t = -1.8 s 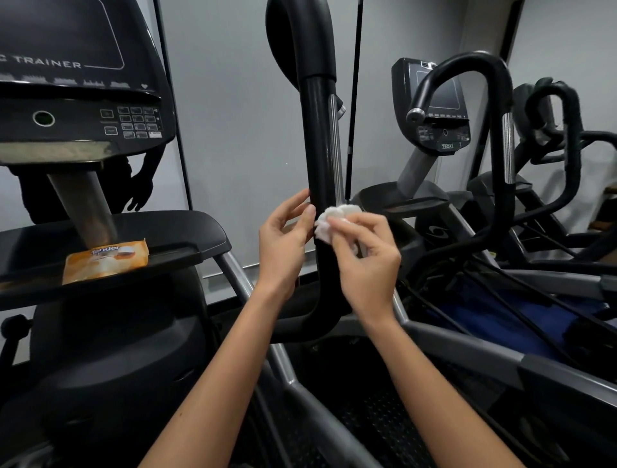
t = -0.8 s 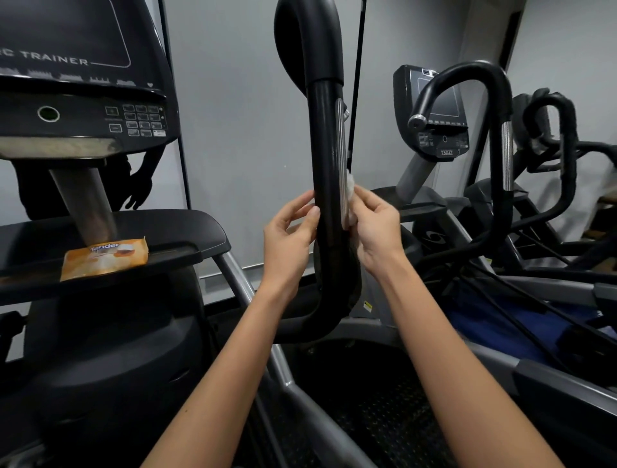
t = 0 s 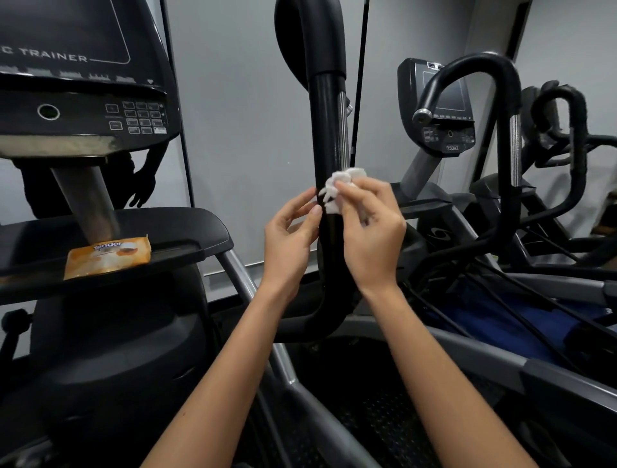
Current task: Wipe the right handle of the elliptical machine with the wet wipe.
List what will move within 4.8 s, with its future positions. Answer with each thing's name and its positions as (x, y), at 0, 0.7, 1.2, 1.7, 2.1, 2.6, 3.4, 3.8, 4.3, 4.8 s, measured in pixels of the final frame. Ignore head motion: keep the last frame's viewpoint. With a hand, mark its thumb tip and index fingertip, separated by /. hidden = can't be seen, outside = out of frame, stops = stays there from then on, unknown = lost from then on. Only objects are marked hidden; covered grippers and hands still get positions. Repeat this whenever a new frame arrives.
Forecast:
white wet wipe: (339, 186) (355, 203) (356, 196) (355, 205) (354, 213) (339, 210) (342, 164) (354, 191) (344, 229) (358, 234)
right hand: (342, 194)/(338, 181) (355, 201)/(346, 189) (351, 205)/(347, 192) (353, 207)/(352, 197) (357, 216)/(353, 207) (341, 222)/(332, 207) (344, 171)/(345, 159) (345, 189)/(330, 184) (346, 245)/(337, 230) (355, 238)/(345, 222)

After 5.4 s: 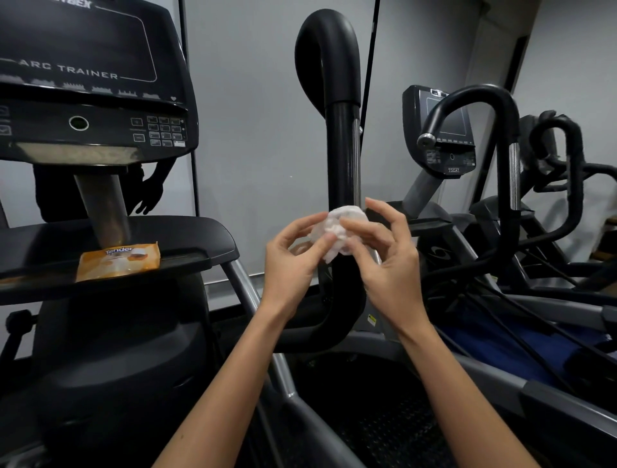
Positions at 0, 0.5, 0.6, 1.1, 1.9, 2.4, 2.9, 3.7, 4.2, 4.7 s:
white wet wipe: (339, 228) (344, 223) (342, 229) (342, 245) (327, 229) (339, 232) (323, 207) (339, 212) (339, 207) (324, 216)
left hand: (336, 234)/(332, 215) (337, 232)/(337, 207) (345, 244)/(336, 213) (330, 253)/(335, 236) (326, 232)/(332, 220) (336, 239)/(340, 219) (326, 218)/(333, 204) (330, 223)/(337, 203) (328, 220)/(336, 199) (332, 224)/(339, 209)
right hand: (346, 238)/(363, 202) (349, 223)/(359, 205) (356, 225)/(360, 208) (359, 232)/(362, 203) (356, 232)/(360, 204) (356, 233)/(360, 205) (357, 232)/(357, 206) (354, 215)/(356, 189) stops

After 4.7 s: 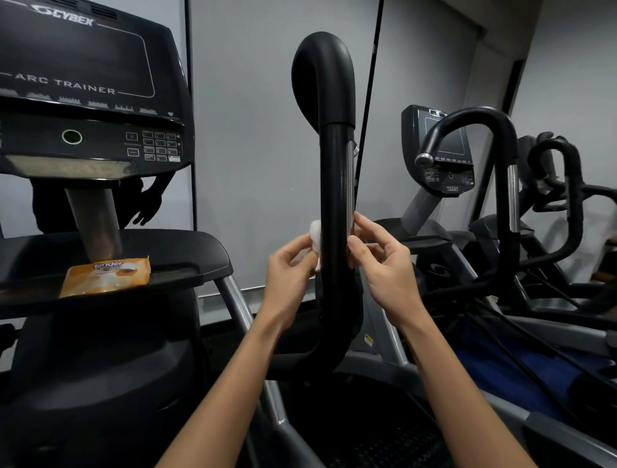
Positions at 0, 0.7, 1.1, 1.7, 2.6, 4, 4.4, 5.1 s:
white wet wipe: (316, 237) (317, 222) (319, 253) (316, 247) (336, 216) (316, 186) (316, 218) (316, 218)
left hand: (325, 247)/(333, 231) (316, 228)/(319, 212) (328, 259)/(342, 251) (320, 256)/(325, 239) (334, 227)/(335, 205) (319, 187)/(322, 178) (320, 217)/(324, 205) (318, 221)/(323, 216)

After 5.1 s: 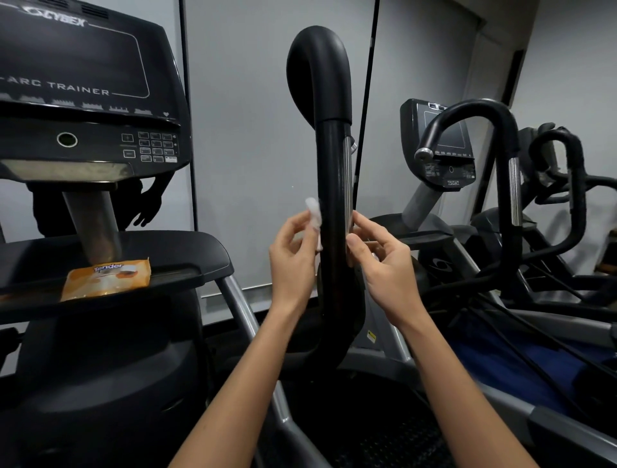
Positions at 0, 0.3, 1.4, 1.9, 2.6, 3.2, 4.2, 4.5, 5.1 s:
white wet wipe: (314, 216) (315, 242) (358, 202) (355, 194) (355, 195) (349, 160) (346, 178) (348, 205) (359, 225)
left hand: (316, 219)/(322, 214) (319, 244)/(328, 238) (317, 198)/(322, 186) (319, 199)/(324, 185) (318, 199)/(321, 187) (316, 185)/(320, 178) (321, 175)/(327, 173) stops
right hand: (347, 236)/(350, 208) (349, 235)/(349, 210) (352, 195)/(349, 187) (354, 195)/(350, 184) (351, 191)/(342, 182) (349, 169)/(342, 150) (344, 192)/(338, 175) (346, 224)/(341, 204) (356, 217)/(348, 206)

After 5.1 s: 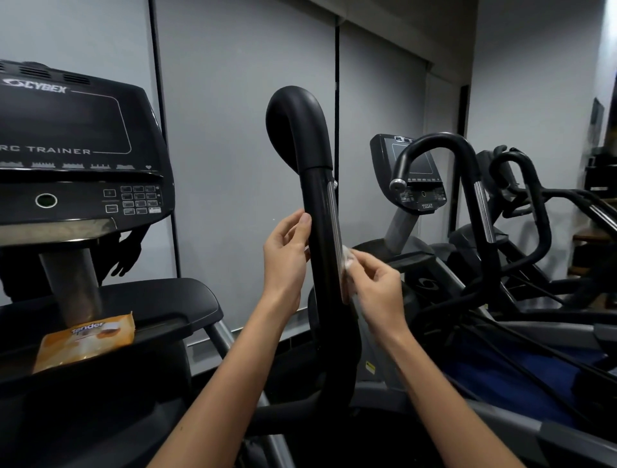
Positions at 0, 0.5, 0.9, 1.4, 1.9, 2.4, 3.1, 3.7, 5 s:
white wet wipe: (348, 262) (341, 215) (337, 197) (337, 211) (346, 254) (332, 246) (342, 223) (328, 218) (320, 210)
left hand: (307, 216)/(312, 213) (307, 216)/(315, 211) (307, 215)/(313, 211) (307, 215)/(312, 210) (307, 216)/(313, 211) (306, 216)/(310, 211) (307, 216)/(311, 210) (311, 233)/(307, 214) (313, 229)/(322, 208)
right hand: (345, 254)/(336, 244) (339, 210)/(330, 201) (337, 195)/(330, 186) (340, 219)/(332, 206) (339, 250)/(328, 242) (332, 261)/(323, 243) (334, 216)/(323, 214) (341, 236)/(322, 209) (336, 232)/(334, 214)

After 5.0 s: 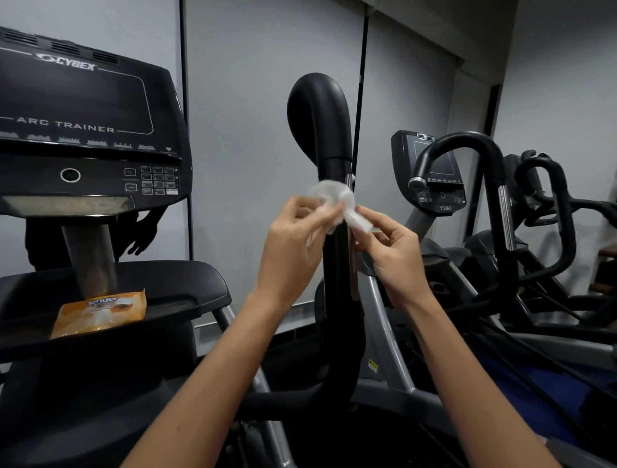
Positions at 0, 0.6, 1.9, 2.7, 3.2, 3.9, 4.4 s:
white wet wipe: (336, 202) (321, 214) (319, 215) (316, 227) (330, 201) (315, 194) (314, 196)
left hand: (328, 220)/(338, 201) (325, 216)/(316, 192) (322, 220)/(339, 216) (326, 224)/(333, 214) (333, 207)/(336, 183) (316, 180)/(333, 186) (323, 190)/(339, 189)
right hand: (350, 226)/(349, 207) (352, 226)/(350, 206) (352, 226)/(350, 205) (352, 226)/(350, 205) (351, 210)/(344, 193) (349, 215)/(345, 194) (348, 215)/(344, 194)

